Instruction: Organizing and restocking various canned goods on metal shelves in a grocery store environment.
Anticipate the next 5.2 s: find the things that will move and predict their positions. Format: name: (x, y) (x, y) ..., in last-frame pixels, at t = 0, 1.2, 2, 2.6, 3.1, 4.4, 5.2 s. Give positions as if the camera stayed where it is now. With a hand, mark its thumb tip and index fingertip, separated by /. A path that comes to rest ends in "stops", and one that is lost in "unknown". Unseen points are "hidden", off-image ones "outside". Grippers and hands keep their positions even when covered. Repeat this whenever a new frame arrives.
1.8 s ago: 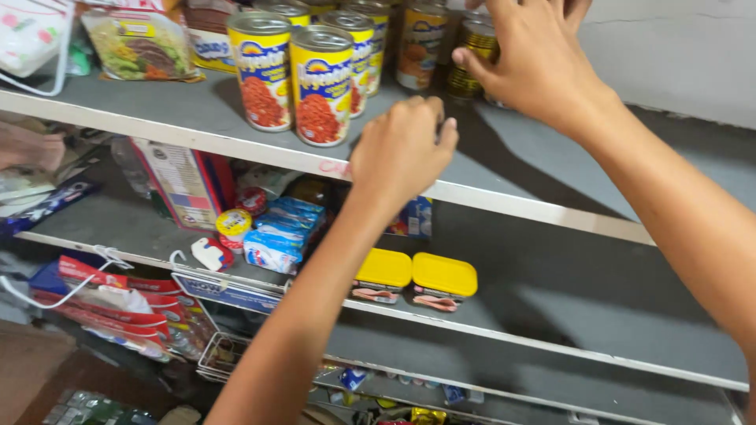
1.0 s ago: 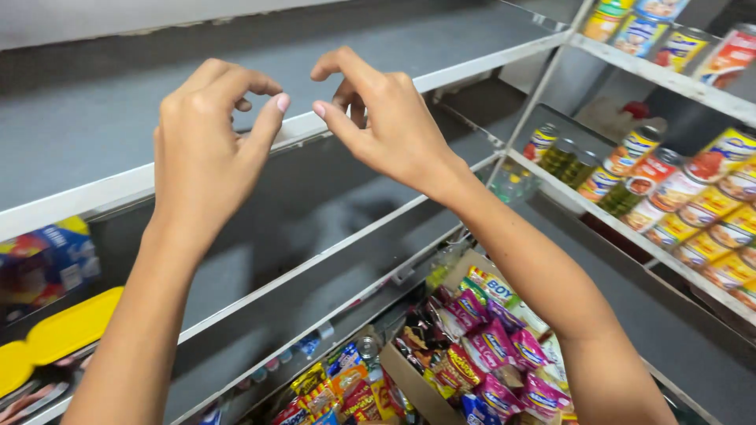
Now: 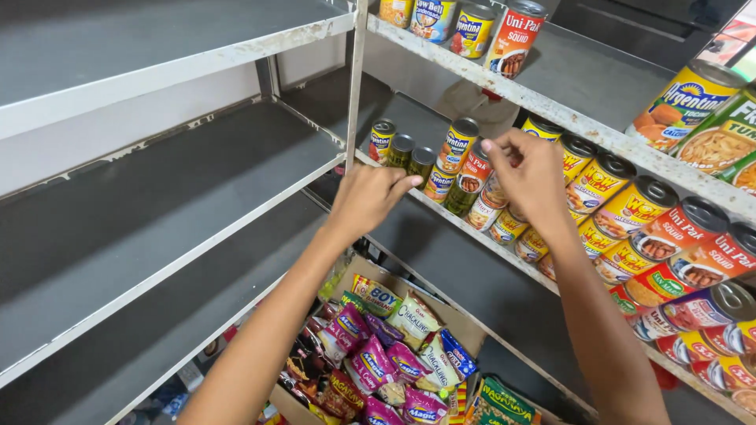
Argentina corned beef can: (540, 130) (528, 142) (472, 149) (422, 222) (345, 228) hidden hidden
left hand: (414, 175)/(396, 189) (539, 156)/(533, 125) (493, 160)/(470, 128) (422, 220)/(412, 201) (327, 246)/(313, 212) unknown
right hand: (486, 147)/(491, 151) (540, 191)/(534, 188) (521, 194)/(515, 188) (417, 237)/(412, 226) (346, 236)/(326, 233) unknown

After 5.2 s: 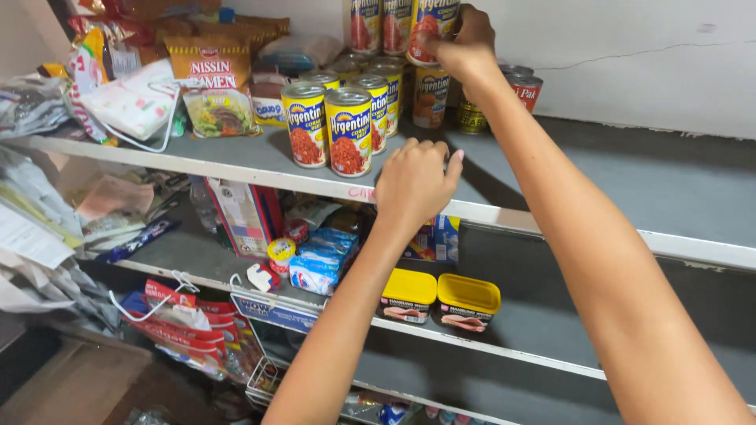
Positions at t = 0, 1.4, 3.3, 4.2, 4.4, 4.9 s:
Argentina corned beef can: (432, 28) (357, 33) (351, 39) hidden hidden hidden
left hand: (458, 153)/(438, 164) (443, 173)/(430, 169) (437, 170)/(424, 165) (590, 196)/(597, 186) outside outside
right hand: (419, 38)/(434, 23) (351, 34)/(365, 21) (348, 44)/(365, 28) (603, 203)/(611, 197) outside unknown

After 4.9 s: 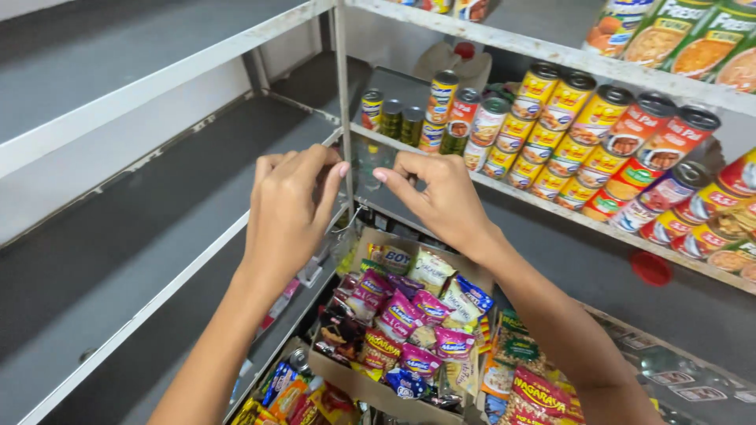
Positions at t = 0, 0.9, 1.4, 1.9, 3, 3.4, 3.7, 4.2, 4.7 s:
yellow Wow Ulam can: (535, 91) (535, 91) (531, 93) (516, 92) (529, 161) (527, 161) (516, 163) (402, 166) (270, 165)
Wow Ulam mechado can: (567, 102) (567, 102) (567, 102) (567, 102) (553, 112) (557, 107) (549, 109) (415, 107) (251, 61)
left hand: (342, 169)/(329, 173) (525, 108)/(522, 88) (541, 95)/(535, 67) (527, 98)/(519, 67) (540, 169)/(530, 122) (537, 168)/(528, 123) (524, 170)/(518, 125) (421, 164)/(405, 129) (291, 147)/(261, 123)
right hand: (379, 174)/(398, 184) (581, 130)/(579, 138) (559, 151)/(559, 150) (573, 113)/(579, 104) (560, 108)/(570, 104) (569, 105)/(576, 101) (560, 104)/(576, 98) (425, 98)/(432, 78) (244, 98)/(236, 23)

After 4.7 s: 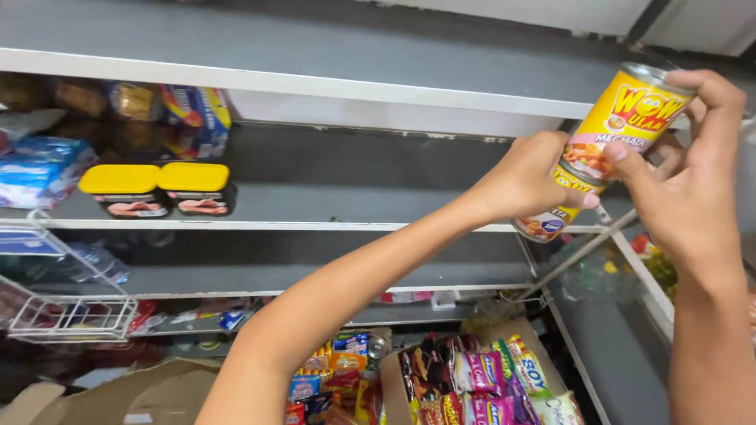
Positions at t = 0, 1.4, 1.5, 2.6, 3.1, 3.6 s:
yellow Wow Ulam can: (553, 207) outside outside outside hidden hidden
Wow Ulam mechado can: (622, 124) outside outside outside outside outside
left hand: (591, 209)/(581, 172) outside outside outside unknown
right hand: (605, 149)/(673, 95) outside outside outside outside outside

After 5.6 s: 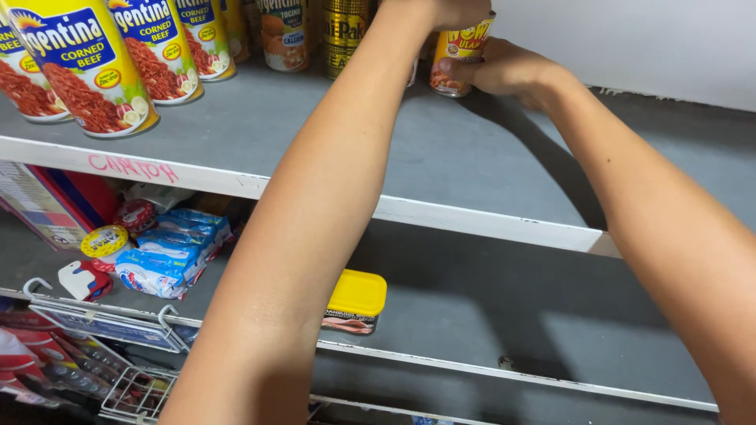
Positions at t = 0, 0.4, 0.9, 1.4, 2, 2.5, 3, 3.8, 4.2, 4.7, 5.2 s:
right hand: (439, 71)/(450, 65) (488, 79)/(536, 35) (652, 155)/(703, 97) outside outside unknown

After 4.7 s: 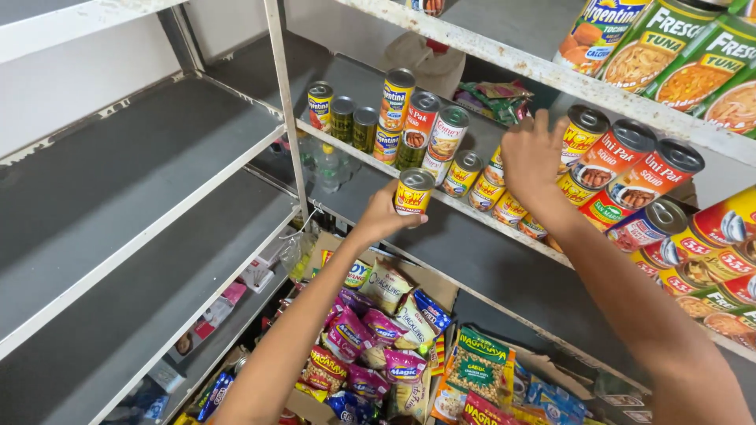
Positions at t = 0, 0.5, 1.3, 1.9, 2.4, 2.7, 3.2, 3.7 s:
Wow Ulam lechon paksiw can: (412, 196) (413, 202) (325, 209) outside hidden hidden hidden hidden
Wow Ulam menudo can: (499, 164) (489, 158) (382, 181) (29, 213) outside hidden hidden hidden
left hand: (426, 218)/(416, 187) (426, 226)/(421, 197) (345, 238)/(332, 202) outside unknown
right hand: (515, 145)/(516, 138) (509, 140)/(508, 139) (403, 162)/(404, 163) (40, 169)/(34, 158) outside unknown

